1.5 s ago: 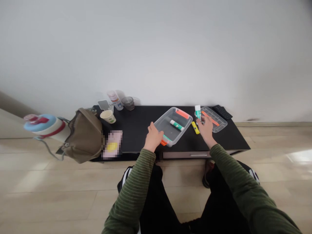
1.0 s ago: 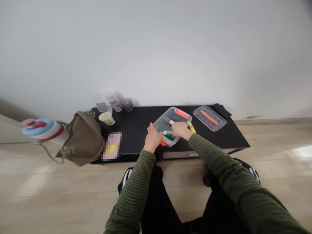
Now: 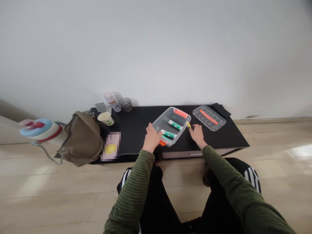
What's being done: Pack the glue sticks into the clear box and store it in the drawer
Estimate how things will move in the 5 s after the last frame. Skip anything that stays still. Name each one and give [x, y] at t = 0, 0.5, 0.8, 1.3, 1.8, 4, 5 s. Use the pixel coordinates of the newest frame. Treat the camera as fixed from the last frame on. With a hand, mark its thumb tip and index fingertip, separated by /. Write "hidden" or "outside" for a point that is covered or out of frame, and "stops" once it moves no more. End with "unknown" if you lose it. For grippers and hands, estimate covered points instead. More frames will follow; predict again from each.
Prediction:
clear plastic box with orange latches: [171, 126] [171, 127] [172, 126] [171, 126] [174, 126] [191, 129] [190, 128]
clear lid with orange handle: [209, 118] [209, 118] [209, 118] [209, 118] [209, 117] [191, 123] [191, 123]
yellow glue stick: [190, 127] [197, 118] [177, 114] [174, 123] [179, 126] hidden hidden
right hand: [191, 128]/[193, 126] [196, 123]/[197, 119] [182, 116]/[179, 115] [174, 125]/[176, 124] [199, 117]/[197, 114] [200, 112]/[200, 111] [205, 121]/[203, 123]

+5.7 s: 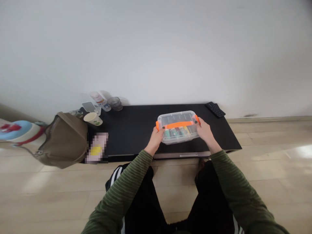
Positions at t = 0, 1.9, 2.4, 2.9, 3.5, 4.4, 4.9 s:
clear plastic box with orange latches: [178, 130] [176, 166] [176, 174] [177, 179] [174, 174] hidden hidden
clear lid with orange handle: [178, 125] [175, 160] [176, 170] [177, 176] [174, 172] hidden hidden
pale drawer with silver handle: [188, 155] [196, 183] [196, 192] [196, 192] [196, 192] [193, 168] [193, 168]
left hand: [165, 127]/[165, 126] [156, 166]/[152, 158] [162, 172]/[160, 168] [166, 179]/[167, 171] [180, 197]/[182, 196] [178, 194]/[176, 189] [171, 197]/[166, 159]
right hand: [196, 122]/[193, 120] [207, 180]/[206, 175] [192, 175]/[193, 177] [193, 180]/[192, 176] [184, 195]/[183, 194] [186, 186]/[183, 181] [222, 190]/[212, 149]

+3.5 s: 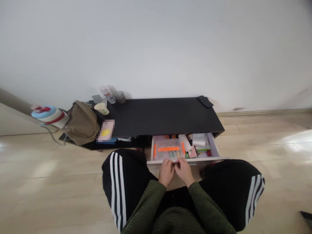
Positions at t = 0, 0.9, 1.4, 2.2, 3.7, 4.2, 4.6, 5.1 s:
clear plastic box with orange latches: [169, 151] hidden hidden hidden [168, 154] [184, 151] [191, 143] [175, 121]
clear lid with orange handle: [169, 149] hidden hidden hidden [168, 153] [182, 149] [190, 139] [175, 117]
pale drawer with silver handle: [185, 161] [181, 138] [181, 138] [182, 139] [188, 165] [187, 165] [186, 158] [181, 139]
left hand: [173, 167]/[175, 166] [172, 164]/[170, 162] [163, 145]/[161, 128] [126, 148]/[125, 151] [127, 149]/[129, 145] [161, 163]/[162, 151] [168, 159]/[167, 146] [155, 119]/[157, 120]
right hand: [177, 165]/[176, 165] [178, 157]/[176, 155] [195, 138]/[193, 120] [183, 141]/[183, 141] [180, 153]/[182, 150] [189, 144]/[193, 140] [206, 134]/[211, 131] [190, 116]/[193, 116]

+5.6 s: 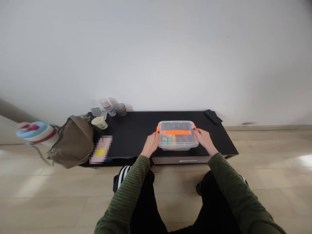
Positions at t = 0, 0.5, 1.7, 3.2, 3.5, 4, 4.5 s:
clear plastic box with orange latches: [177, 136] [176, 136] [167, 129] [165, 126] [157, 126] stops
clear lid with orange handle: [176, 133] [176, 132] [205, 122] [202, 129] stops
green and white glue stick: hidden hidden [164, 133] [162, 130] [179, 122] [176, 144] [189, 141]
green and white glue stick: hidden hidden [169, 132] [163, 127] [182, 118] [176, 139] [191, 137]
left hand: [158, 131]/[160, 139] [158, 133]/[159, 140] [148, 132]/[152, 136] [164, 139]/[159, 140] [158, 134]/[155, 131] [172, 138]/[171, 136] [175, 137]/[172, 136]
right hand: [194, 129]/[193, 134] [194, 126]/[192, 124] [212, 126]/[215, 122] [161, 130]/[165, 127] [177, 128]/[181, 121] [177, 144]/[177, 139] [191, 145]/[192, 138]

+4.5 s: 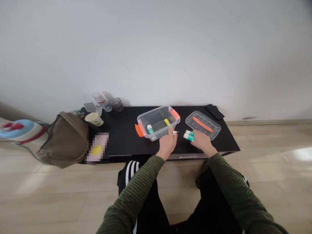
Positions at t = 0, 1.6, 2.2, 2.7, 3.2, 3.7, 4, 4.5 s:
green and white glue stick: [190, 138] [188, 130] hidden hidden hidden hidden [193, 133] [193, 133]
green and white glue stick: [151, 131] [151, 131] [151, 131] [151, 131] [154, 135] [169, 122] [180, 129] [194, 137]
yellow glue stick: [167, 122] [167, 122] hidden hidden hidden [171, 116] [177, 139] [195, 133]
white glue cap: [175, 133] [184, 127] stops
yellow glue cap: hidden hidden hidden hidden hidden [173, 115] [176, 139] hidden
left hand: [176, 134]/[172, 133] [175, 138]/[179, 130] [174, 139]/[173, 131] [176, 141]/[175, 134] [176, 144]/[177, 139] [172, 135]/[174, 127] [177, 137]/[178, 137] [175, 137]/[172, 138]
right hand: [192, 142]/[192, 135] [186, 127]/[187, 122] unknown

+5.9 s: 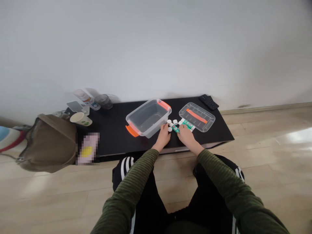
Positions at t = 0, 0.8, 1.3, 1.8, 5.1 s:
white glue cap: [170, 129] [168, 129] [173, 135] [176, 147] hidden
left hand: [169, 134]/[170, 123] [169, 134]/[168, 123] [174, 138]/[173, 141] [150, 119]/[156, 139] unknown
right hand: [179, 133]/[180, 129] [183, 137]/[183, 134] [181, 147]/[179, 147] [189, 116]/[190, 135] [171, 198]/[174, 198]

